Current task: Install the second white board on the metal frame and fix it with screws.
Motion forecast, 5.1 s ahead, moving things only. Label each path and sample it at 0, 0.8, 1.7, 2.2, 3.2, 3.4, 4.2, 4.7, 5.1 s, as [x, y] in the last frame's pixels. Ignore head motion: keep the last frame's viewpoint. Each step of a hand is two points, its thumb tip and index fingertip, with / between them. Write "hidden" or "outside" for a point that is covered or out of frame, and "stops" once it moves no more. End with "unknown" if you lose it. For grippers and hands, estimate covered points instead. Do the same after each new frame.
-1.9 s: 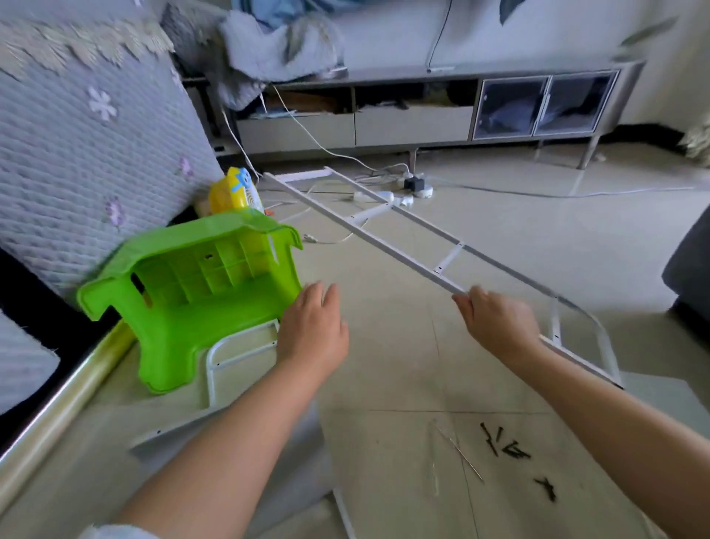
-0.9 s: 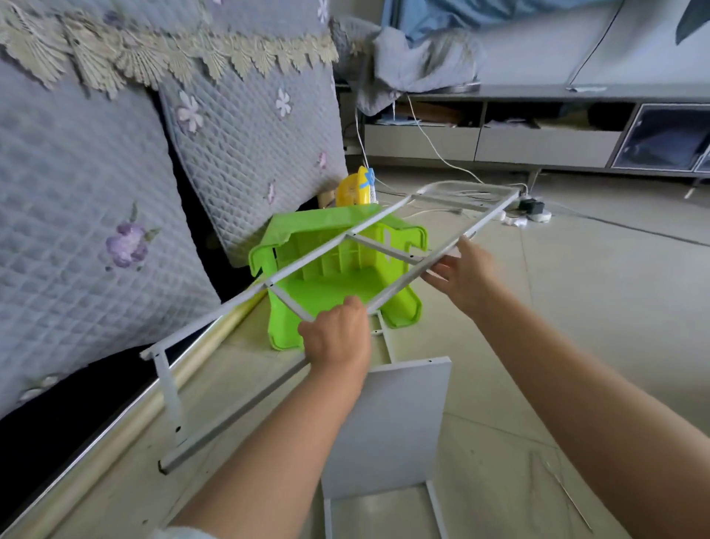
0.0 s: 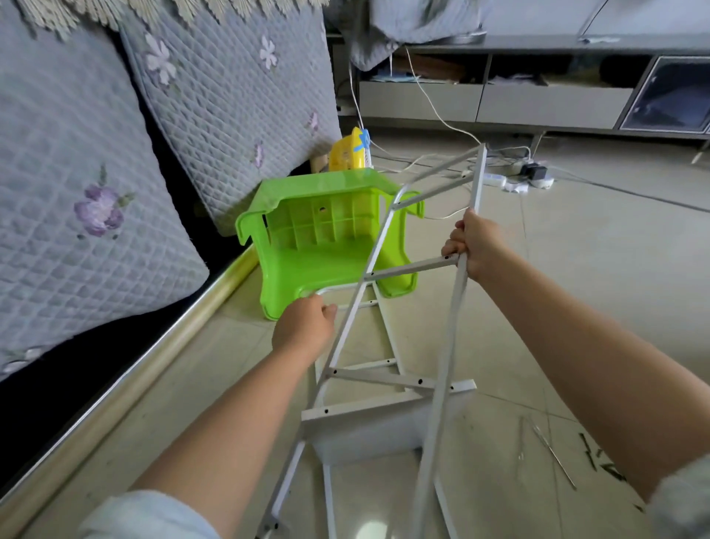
white ladder-shaped metal frame: [399, 306] [381, 285] [379, 342] [375, 336] [368, 323] [366, 319] [369, 316] [372, 332] [390, 301]
left hand: [331, 298]/[320, 317] [306, 281]/[298, 288] [301, 336]/[290, 342] [369, 364]/[358, 349] [365, 350]/[353, 342] [363, 344]/[348, 340] [363, 336]/[341, 349] [360, 350]/[338, 349] [323, 325]/[311, 327]
right hand: [467, 213]/[462, 222] [416, 239]/[416, 240] [444, 340]/[450, 344] [436, 331]/[446, 338] [427, 310]/[438, 311] [421, 303]/[433, 309] [416, 298]/[427, 303] [415, 324]/[421, 333] [444, 304]/[437, 326]

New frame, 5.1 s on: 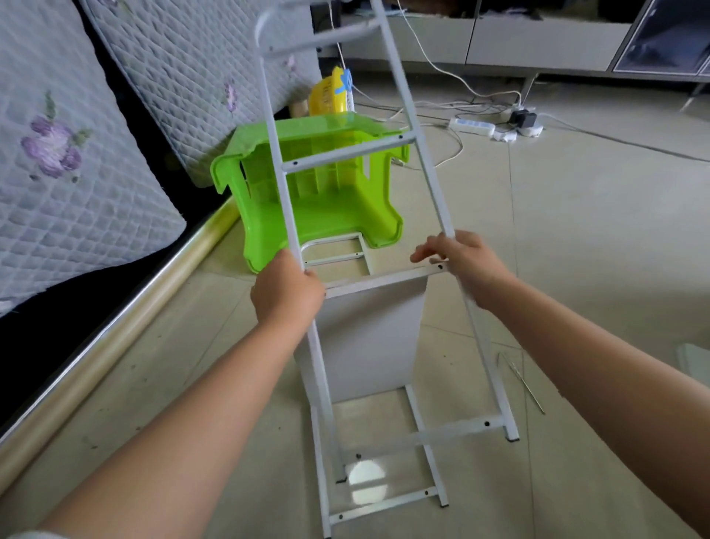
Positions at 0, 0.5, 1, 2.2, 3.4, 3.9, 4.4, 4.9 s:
white ladder-shaped metal frame: [372, 244] [540, 300] [488, 361] [495, 360] [495, 360] [479, 357] [477, 349] [474, 232]
white board with attached metal frame: [366, 341] [345, 330] [367, 333] [382, 295] [325, 258] stops
left hand: [303, 265]/[291, 268] [435, 274]/[409, 263] [374, 316]/[364, 278] [297, 383]/[294, 353] [311, 345]/[279, 328] [429, 379]/[418, 373] [414, 375]/[415, 350] [413, 283]/[403, 246]
right hand: [424, 241]/[417, 262] [594, 307]/[591, 331] [529, 393]/[535, 395] [391, 366]/[389, 353] [369, 302]/[378, 303] [513, 371]/[523, 362] [526, 388]/[528, 390] [532, 275]/[531, 281]

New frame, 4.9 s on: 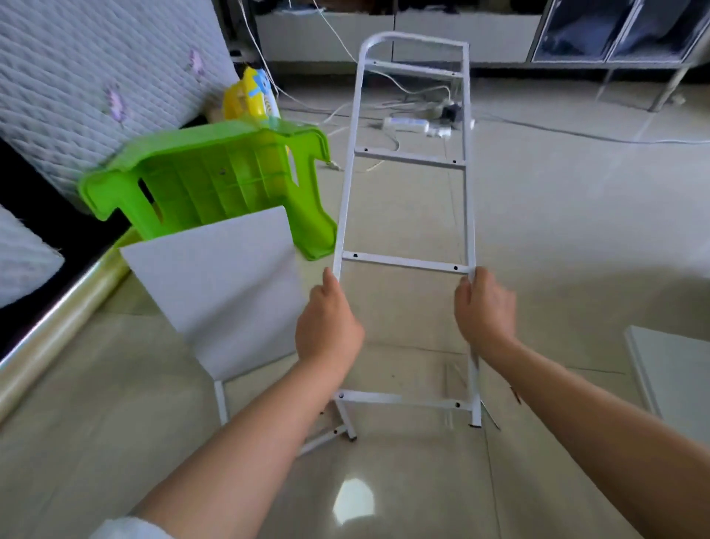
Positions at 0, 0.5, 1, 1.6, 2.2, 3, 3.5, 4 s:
white ladder-shaped metal frame: [407, 233] [274, 175] [239, 224] [234, 228] [246, 229] [237, 224] [248, 224] [266, 223]
left hand: [336, 303]/[321, 260] [183, 196]/[155, 148] [132, 236]/[137, 241] [144, 239]/[143, 240] [149, 237]/[125, 244] [123, 224]/[118, 237] [143, 234]/[136, 241] [174, 225]/[160, 241]
right hand: [468, 277]/[469, 283] [333, 177]/[340, 178] [286, 223]/[268, 203] [281, 210]/[275, 209] [272, 205]/[275, 204] [263, 197]/[266, 197] [269, 201]/[273, 198] [294, 202]/[303, 205]

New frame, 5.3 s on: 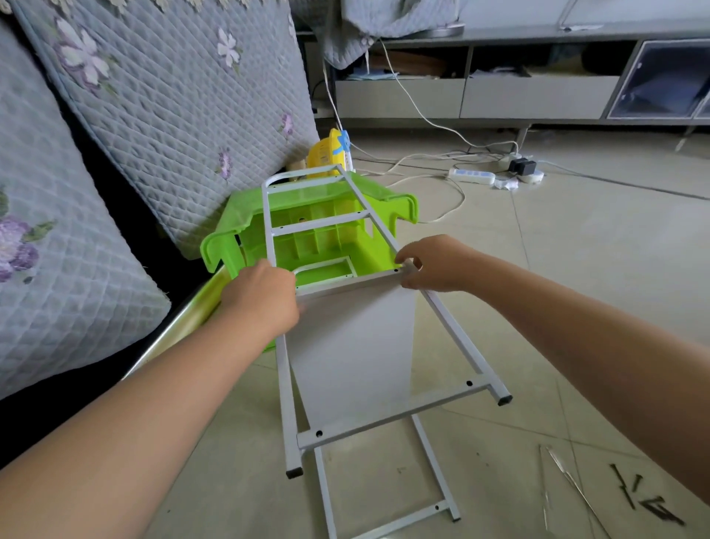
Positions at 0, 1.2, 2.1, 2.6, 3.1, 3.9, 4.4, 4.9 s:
white ladder-shaped metal frame: [346, 276] hidden [297, 274] [297, 274] [338, 278] [343, 281] stops
black screw: hidden [656, 510] [704, 512] [654, 304] [429, 248] [391, 271] [389, 266] [393, 260]
left hand: [296, 300]/[287, 288] [526, 508]/[511, 465] [530, 478]/[531, 437] [570, 302]/[568, 284] [347, 277]/[351, 267] [313, 291]/[306, 284] [277, 297]/[268, 299] [278, 297]/[270, 302]
right hand: [399, 274]/[392, 258] [661, 508]/[653, 503] outside/[706, 507] [677, 301]/[651, 298] [443, 240]/[435, 241] [398, 263]/[395, 267] [403, 256]/[395, 261] [409, 253]/[400, 259]

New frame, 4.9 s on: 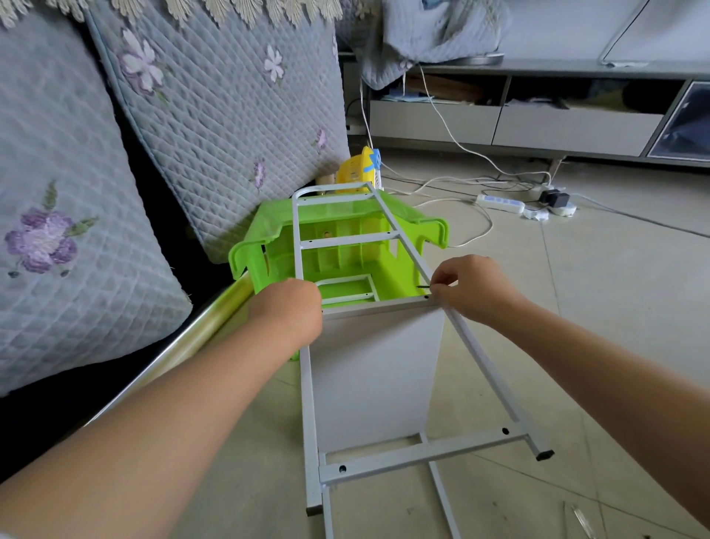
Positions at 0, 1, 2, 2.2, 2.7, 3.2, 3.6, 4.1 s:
left hand: [302, 313]/[293, 317] [347, 305]/[350, 289] [348, 303]/[348, 295] [348, 303]/[342, 304] [347, 303]/[341, 304] [352, 303]/[345, 286] [351, 304]/[344, 299] [347, 304]/[348, 305]
right hand: [441, 281]/[431, 286] [430, 270]/[418, 278] [429, 282]/[422, 288] [426, 280]/[415, 284] [425, 281]/[416, 287] [439, 284]/[434, 290] [432, 284]/[439, 293] [422, 286]/[439, 291]

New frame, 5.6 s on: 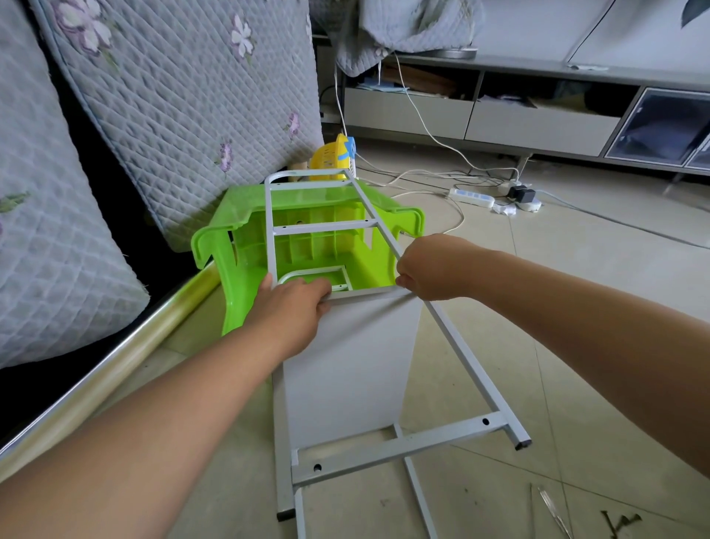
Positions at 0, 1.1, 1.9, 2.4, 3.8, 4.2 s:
clear-handled screwdriver: [554, 511] [554, 511] [564, 537] [573, 518] [423, 236] [424, 232]
left hand: [323, 290]/[321, 297] [548, 359]/[526, 338] [530, 352]/[517, 332] [489, 320]/[475, 312] [320, 289]/[321, 303] [328, 287]/[328, 277]
right hand: [392, 271]/[410, 274] [577, 474]/[595, 495] [547, 523]/[550, 512] [536, 440]/[529, 443] [424, 187]/[429, 210] [421, 189]/[433, 212]

